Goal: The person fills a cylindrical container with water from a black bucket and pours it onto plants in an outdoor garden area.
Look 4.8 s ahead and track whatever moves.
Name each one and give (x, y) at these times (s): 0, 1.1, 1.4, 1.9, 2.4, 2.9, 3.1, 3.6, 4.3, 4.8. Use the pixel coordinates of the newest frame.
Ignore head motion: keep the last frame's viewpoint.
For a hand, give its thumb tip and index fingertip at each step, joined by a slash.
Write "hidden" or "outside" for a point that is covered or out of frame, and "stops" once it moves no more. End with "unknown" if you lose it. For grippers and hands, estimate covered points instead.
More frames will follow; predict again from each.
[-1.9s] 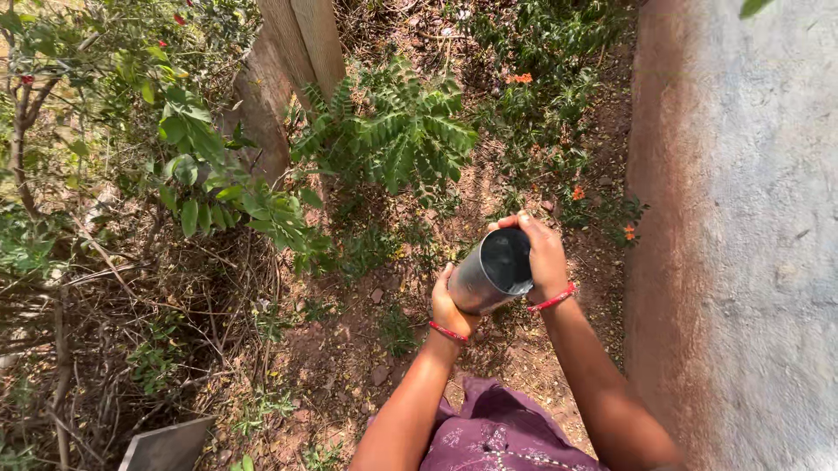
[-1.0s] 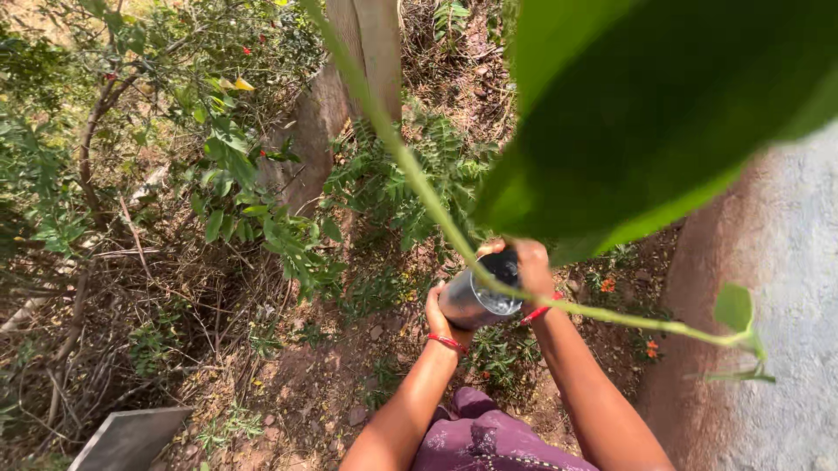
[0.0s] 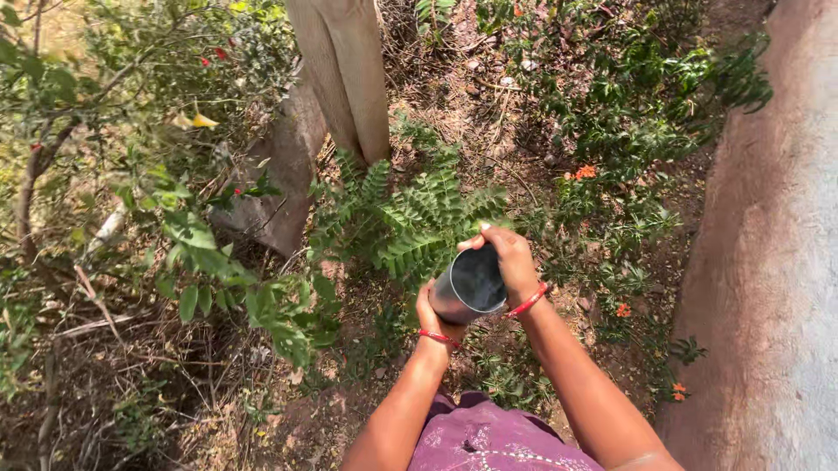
gray cylindrical container: (469, 284) (516, 204) (564, 175) (600, 152) (606, 103) (562, 55) (538, 50) (487, 26) (470, 24) (475, 22)
left hand: (430, 279)/(451, 273) (480, 208)/(500, 202) (522, 182)/(544, 175) (554, 164)/(578, 160) (559, 122)/(580, 121) (519, 76)/(538, 73) (498, 72)/(517, 69) (448, 50)/(463, 42) (437, 52)/(448, 45) (439, 53)/(451, 45)
right hand: (486, 226)/(478, 245) (541, 139)/(531, 160) (596, 110)/(584, 129) (642, 87)/(622, 100) (654, 27)/(633, 34) outside outside outside outside outside

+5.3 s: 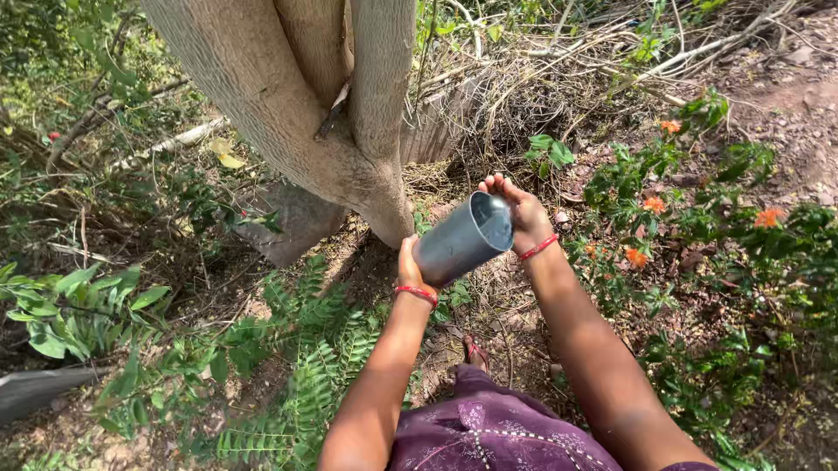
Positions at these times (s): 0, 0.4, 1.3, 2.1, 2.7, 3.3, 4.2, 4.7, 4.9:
gray cylindrical container: (462, 239) (480, 194) (493, 164) (482, 165) (535, 133) (547, 137) (556, 151) (553, 157) (540, 159)
left hand: (412, 234)/(434, 230) (431, 193)/(448, 191) (439, 165)/(456, 166) (430, 168)/(450, 165) (481, 123)/(503, 130) (500, 116)/(515, 124) (506, 136)/(515, 145) (503, 150)/(520, 156) (490, 155)/(508, 160)
right hand: (509, 178)/(497, 178) (526, 147)/(512, 132) (534, 106)/(520, 98) (521, 108)/(503, 102) (587, 82)/(565, 78) (593, 105)/(581, 97) (613, 106)/(590, 93) (616, 110)/(593, 100) (604, 98)/(579, 87)

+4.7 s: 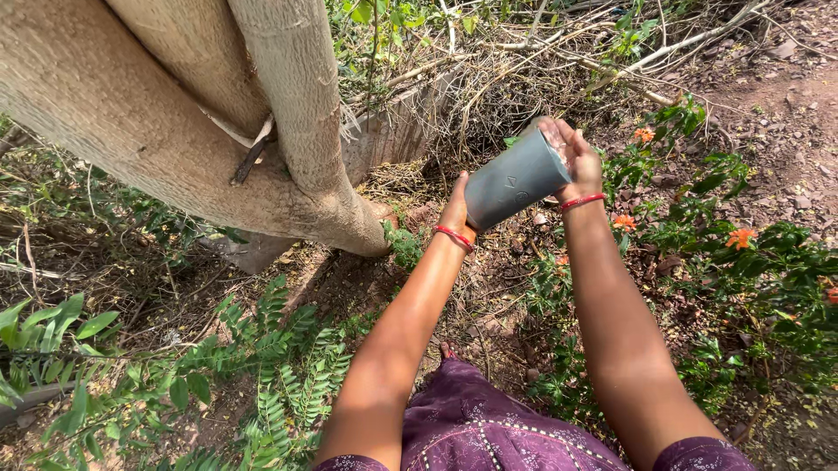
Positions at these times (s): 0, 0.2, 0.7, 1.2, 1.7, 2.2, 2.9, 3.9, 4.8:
gray cylindrical container: (516, 179) (500, 185) (438, 221) (397, 247) (385, 293) (390, 284) (387, 279) (395, 273) (413, 308)
left hand: (462, 173)/(482, 177) (447, 180)/(468, 182) (384, 218)/(400, 215) (332, 261)/(358, 250) (326, 303)/(346, 287) (325, 299)/(344, 283) (329, 288)/(351, 275) (334, 287)/(355, 274) (352, 314)/(355, 294)
right hand: (581, 130)/(557, 118) (566, 121)/(540, 108) (487, 162)/(467, 151) (442, 187)/(426, 184) (440, 231)/(415, 216) (436, 225)/(415, 217) (444, 215)/(415, 205) (447, 214)/(426, 212) (458, 265)/(436, 259)

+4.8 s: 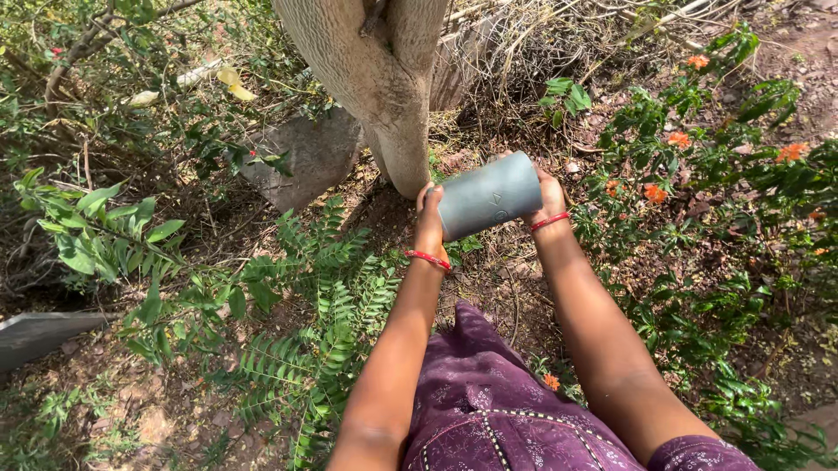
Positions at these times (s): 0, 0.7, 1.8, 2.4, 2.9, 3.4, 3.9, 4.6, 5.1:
gray cylindrical container: (487, 196) (488, 219) (479, 221) (487, 222) (482, 211) (491, 212) (497, 208) (489, 202) (480, 205)
left hand: (437, 191)/(432, 184) (436, 210)/(438, 203) (424, 215)/(432, 212) (435, 214)/(439, 208) (427, 210)/(433, 204) (436, 207)/(442, 201) (451, 199)/(446, 194) (437, 195)/(439, 193) (427, 196)/(432, 193)
right hand: (529, 159)/(510, 151) (551, 179)/(525, 168) (540, 176)/(522, 171) (547, 177)/(531, 165) (539, 165)/(521, 157) (556, 167)/(532, 151) (547, 170)/(537, 157) (547, 158)/(524, 150) (537, 160)/(515, 149)

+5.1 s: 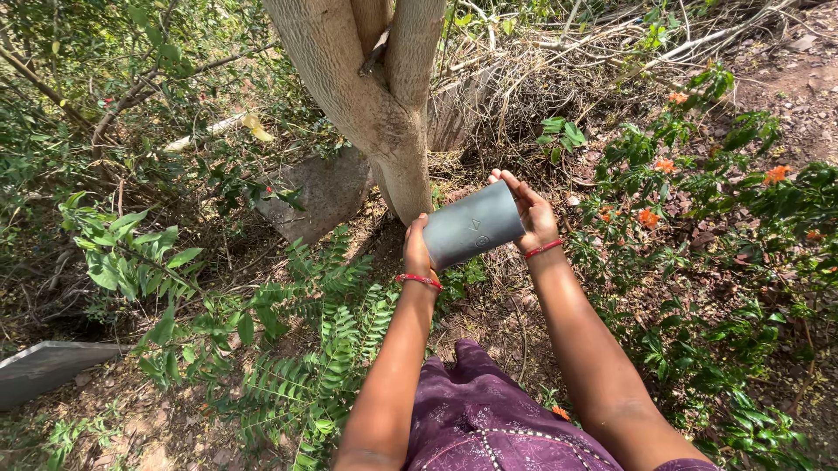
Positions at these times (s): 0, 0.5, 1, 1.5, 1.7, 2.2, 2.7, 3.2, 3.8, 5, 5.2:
gray cylindrical container: (473, 224) (468, 231) (449, 243) (440, 257) (440, 260) (432, 267) (426, 272) (438, 265) (465, 246) (489, 222) (485, 213)
left hand: (422, 216)/(429, 215) (414, 224)/(421, 220) (393, 236)/(401, 231) (385, 248)/(388, 241) (386, 251)/(386, 245) (379, 262)/(382, 258) (374, 266)/(378, 261) (385, 258)/(386, 252) (414, 238)/(410, 229) (450, 209)/(438, 192) (444, 207)/(433, 191)
right hand: (524, 181)/(504, 172) (510, 186)/(492, 176) (496, 204)/(478, 194) (482, 221)/(473, 206) (481, 229)/(470, 216) (480, 232)/(474, 229) (465, 226)/(450, 220) (470, 247)/(465, 223) (509, 226)/(495, 216) (533, 202)/(519, 192) (528, 191)/(514, 182)

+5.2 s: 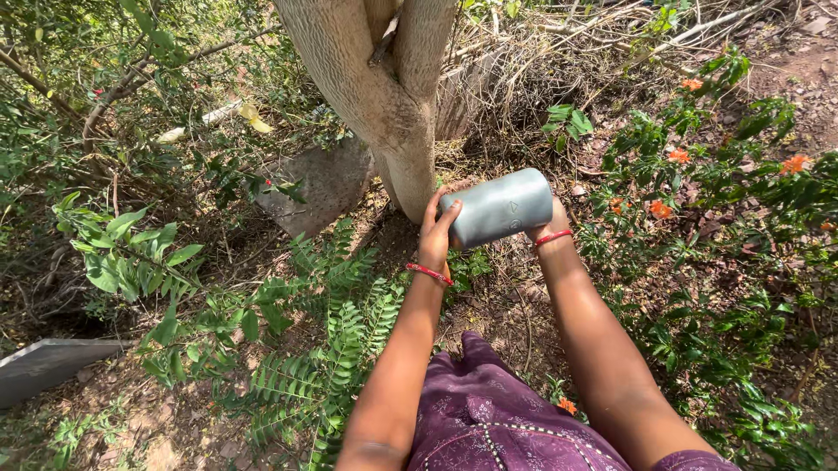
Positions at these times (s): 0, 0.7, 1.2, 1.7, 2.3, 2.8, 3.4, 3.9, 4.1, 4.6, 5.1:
gray cylindrical container: (496, 208) (492, 208) (489, 226) (466, 244) (453, 259) (448, 268) (412, 255) (342, 291) (313, 311) (212, 422) outside
left hand: (457, 204)/(444, 187) (450, 212)/(437, 196) (456, 229)/(443, 210) (428, 252)/(417, 231) (408, 270)/(400, 253) (398, 273)/(393, 258) (363, 267)/(360, 261) (293, 331)/(296, 322) (264, 362)/(271, 352) outside/(189, 461) outside
right hand: (539, 184)/(525, 175) (537, 172)/(516, 165) (535, 197)/(520, 190) (506, 211)/(492, 203) (502, 232)/(487, 222) (493, 238)/(480, 227) (445, 208)/(428, 205) (358, 232)/(344, 232) (322, 250)/(306, 249) (193, 347)/(177, 373) outside

